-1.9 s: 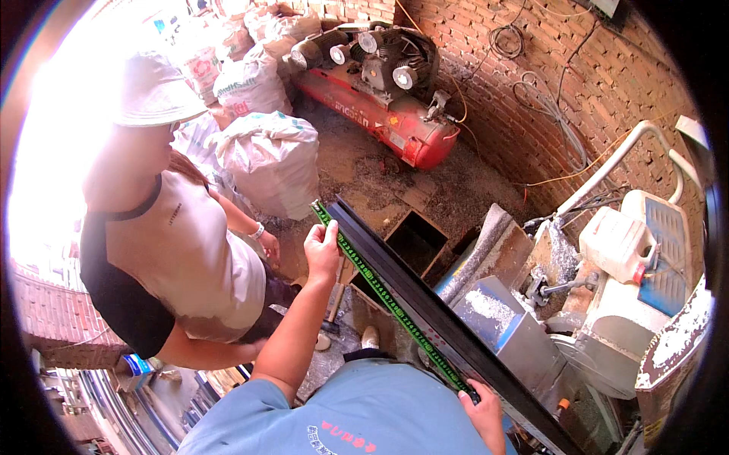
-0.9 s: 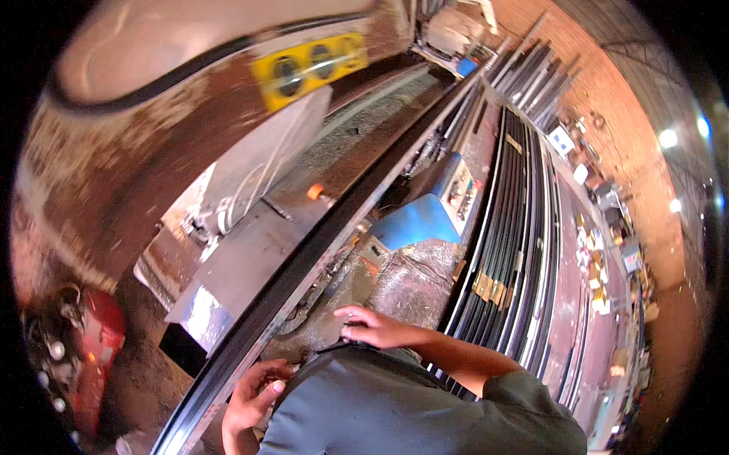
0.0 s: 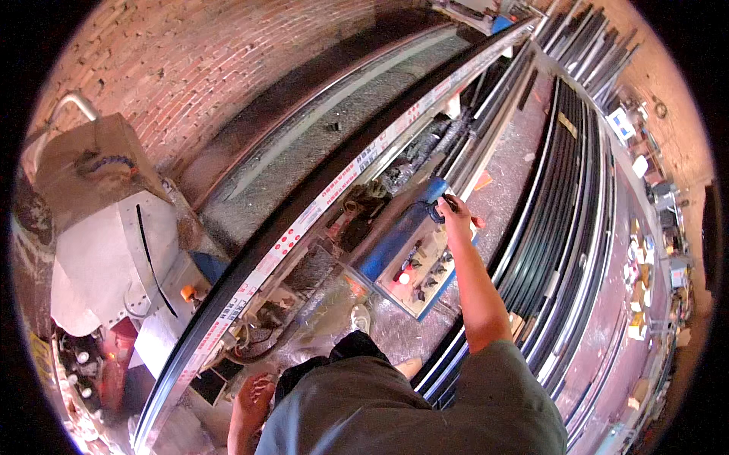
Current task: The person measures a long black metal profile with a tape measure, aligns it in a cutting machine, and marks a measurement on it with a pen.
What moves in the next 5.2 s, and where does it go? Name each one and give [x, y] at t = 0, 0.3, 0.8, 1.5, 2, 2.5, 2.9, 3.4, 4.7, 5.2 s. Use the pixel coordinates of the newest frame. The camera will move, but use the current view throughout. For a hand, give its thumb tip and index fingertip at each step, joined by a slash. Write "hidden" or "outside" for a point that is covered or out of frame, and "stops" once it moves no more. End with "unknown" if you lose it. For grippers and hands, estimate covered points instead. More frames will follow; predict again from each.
black tape measure with green blade: [448, 206] [440, 209] hidden hidden hidden [456, 222] [432, 205] [362, 310] [323, 364] [284, 404]
left hand: [273, 387]/[269, 377] [277, 383]/[270, 372] [239, 377]/[240, 371] [209, 371]/[200, 364] [250, 372]/[236, 366] [294, 392]/[276, 382] [289, 386]/[274, 375] [305, 389]/[291, 376] [309, 449]/[296, 439] [333, 446]/[330, 445]
right hand: [443, 201]/[446, 198] [448, 206]/[448, 198] [409, 197]/[413, 186] [300, 207]/[311, 190] [312, 216]/[322, 193] [440, 232]/[454, 213] [427, 215]/[443, 201] [361, 282]/[344, 295] [318, 369]/[329, 359] [280, 410]/[291, 394]

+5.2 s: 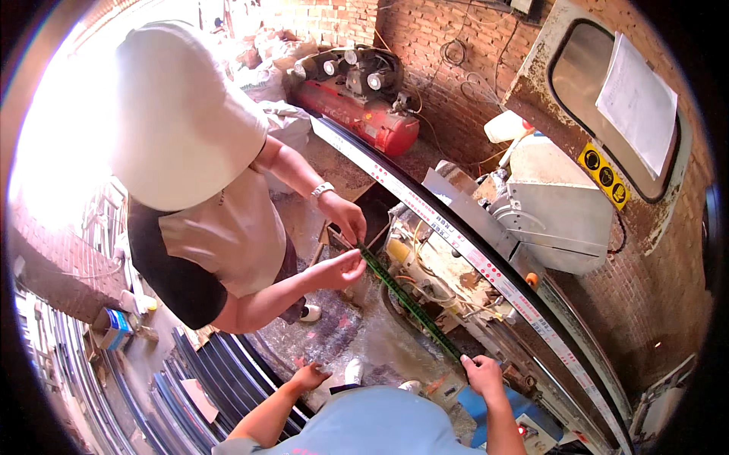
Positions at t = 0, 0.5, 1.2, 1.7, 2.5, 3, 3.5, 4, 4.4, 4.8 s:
black tape measure with green blade: [474, 364] [521, 403] hidden hidden hidden hidden hidden hidden hidden hidden
left hand: [331, 375]/[319, 366] [338, 373]/[333, 363] outside outside unknown
right hand: [465, 359]/[473, 367] [512, 397]/[520, 404] unknown

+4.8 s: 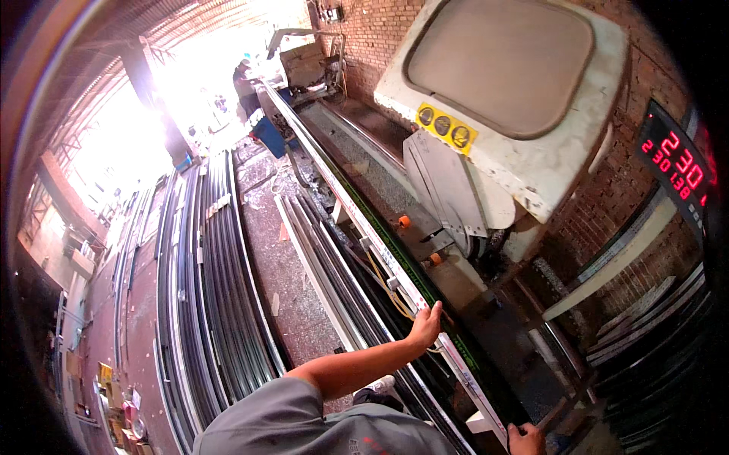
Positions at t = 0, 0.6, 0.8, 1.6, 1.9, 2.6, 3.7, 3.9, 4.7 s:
black tape measure with green blade: [523, 431] outside outside outside [528, 452] [528, 453] [456, 347] [436, 328] [303, 324]
left hand: [440, 301]/[440, 320] [456, 327]/[458, 340] [461, 325]/[461, 339] [449, 331]/[445, 346] [449, 329]/[445, 341] [449, 330]/[444, 344] [439, 306]/[444, 323] [396, 259]/[407, 270] [273, 249]/[279, 255]
right hand: [511, 424]/[520, 425] [530, 450]/[537, 446] [533, 451]/[539, 449] [522, 452]/outside [525, 448]/[527, 454] [523, 450]/outside [503, 436]/[512, 432] [494, 437]/[504, 433] outside/[390, 454]

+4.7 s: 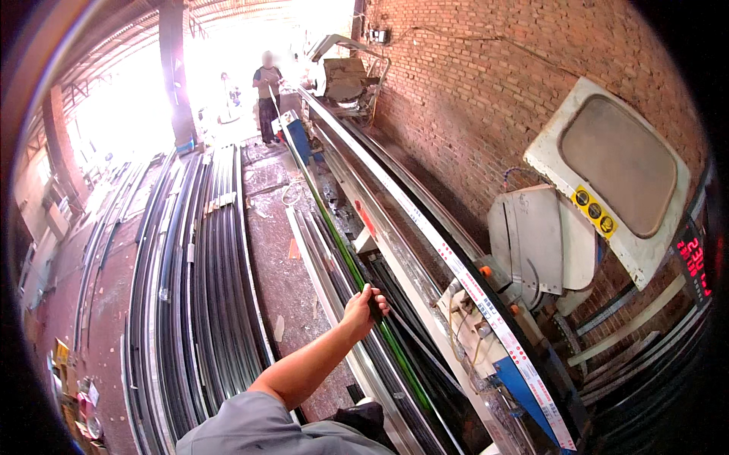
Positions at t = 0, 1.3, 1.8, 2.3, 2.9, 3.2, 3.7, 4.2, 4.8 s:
black tape measure with green blade: [410, 375] outside [409, 442] [405, 345] [315, 244] [300, 201] [278, 158] [275, 126] [293, 116]
left hand: [368, 283]/[377, 292] [323, 357]/[327, 366] [285, 316]/[291, 326] [243, 280]/[253, 287] [265, 235]/[273, 241] [264, 204]/[266, 216] [224, 209]/[221, 217] [223, 193]/[222, 197] [221, 143]/[220, 146]
right hand: outside outside [401, 452]/outside [402, 355]/[409, 354] [312, 245]/[318, 247] [294, 202]/[302, 204] [275, 159]/[276, 161] [273, 126]/[277, 125] [292, 118]/[296, 117]

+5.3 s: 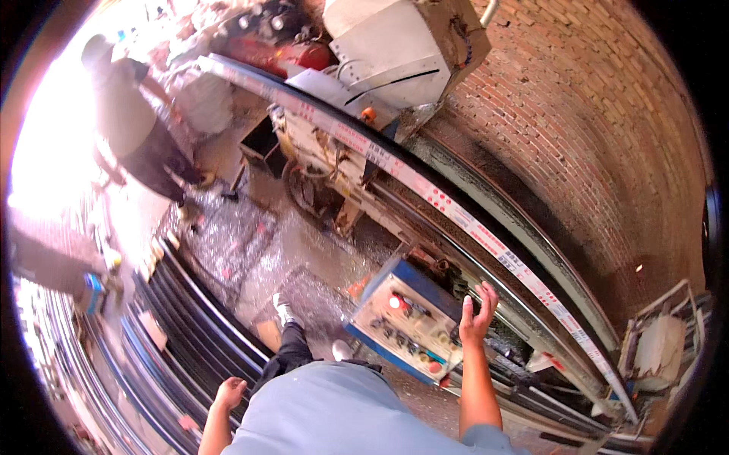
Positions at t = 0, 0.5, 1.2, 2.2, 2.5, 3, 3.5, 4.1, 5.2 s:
long black metal profile: [439, 191] [439, 191] [514, 266] [514, 259] [494, 234] [461, 207] [497, 242] [528, 264] [474, 210]
left hand: [244, 382]/[242, 380] [251, 182]/[255, 165] [298, 114]/[298, 98] [285, 104]/[292, 94] [285, 95]/[296, 86] [293, 95]/[305, 88] [301, 105]/[309, 90] [283, 118]/[292, 94] [315, 103]/[313, 80]
right hand: [469, 298]/[478, 288] [469, 264]/[471, 265] [517, 279]/[516, 249] [527, 258]/[521, 251] [536, 277]/[527, 263] [536, 262]/[537, 247] [525, 261]/[521, 250] [524, 244]/[519, 238] [542, 231]/[538, 222]

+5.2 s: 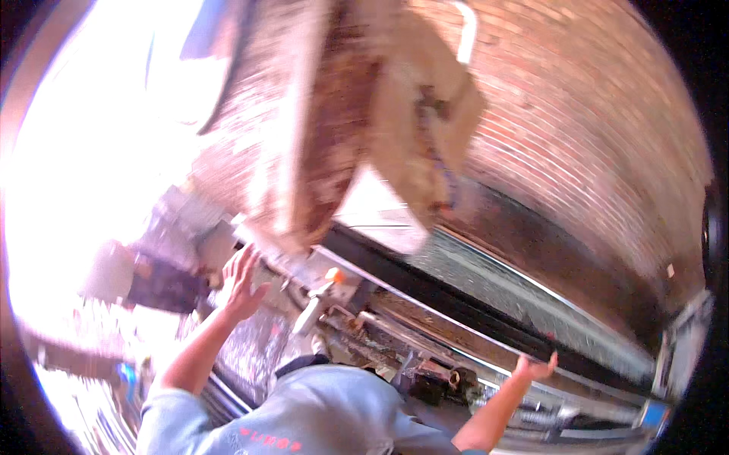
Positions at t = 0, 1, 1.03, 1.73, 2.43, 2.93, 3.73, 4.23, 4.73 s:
long black metal profile: [484, 318] [448, 292] [451, 294] [482, 312] [455, 294] [484, 305] [470, 308] stops
left hand: [267, 286]/[255, 255] [283, 367]/[282, 370] [282, 366]/[281, 369] [276, 367]/[272, 364] [272, 302]/[271, 300] [295, 255]/[287, 249] [319, 250]/[302, 241] stops
right hand: [557, 353]/[554, 337] [479, 313]/[463, 312] [472, 310]/[455, 308] [537, 339]/[527, 339] [469, 302]/[461, 302] [525, 329]/[514, 326] [551, 341]/[543, 339] stops

